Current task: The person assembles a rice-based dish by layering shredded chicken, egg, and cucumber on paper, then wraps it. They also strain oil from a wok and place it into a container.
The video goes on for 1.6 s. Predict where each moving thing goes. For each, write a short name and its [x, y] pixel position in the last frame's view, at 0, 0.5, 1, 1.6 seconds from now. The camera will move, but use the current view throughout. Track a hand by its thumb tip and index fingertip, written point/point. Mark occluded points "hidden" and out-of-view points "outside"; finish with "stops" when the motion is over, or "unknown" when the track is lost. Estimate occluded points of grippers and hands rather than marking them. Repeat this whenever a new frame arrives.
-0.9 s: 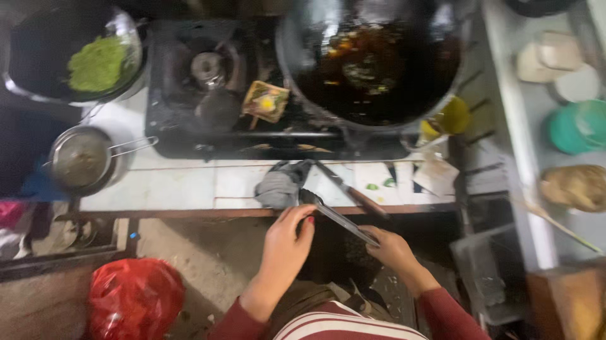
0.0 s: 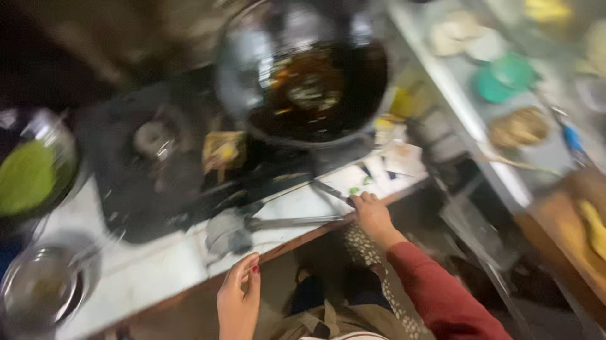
kitchen knife with brown handle: [347, 200] outside outside outside
yellow cooked chicken leg: [596, 231] [596, 231] [535, 248] outside
left hand: [256, 268]/[255, 254] [461, 244]/[465, 239] [520, 219]/[528, 216] outside
right hand: [357, 215]/[352, 198] outside outside outside

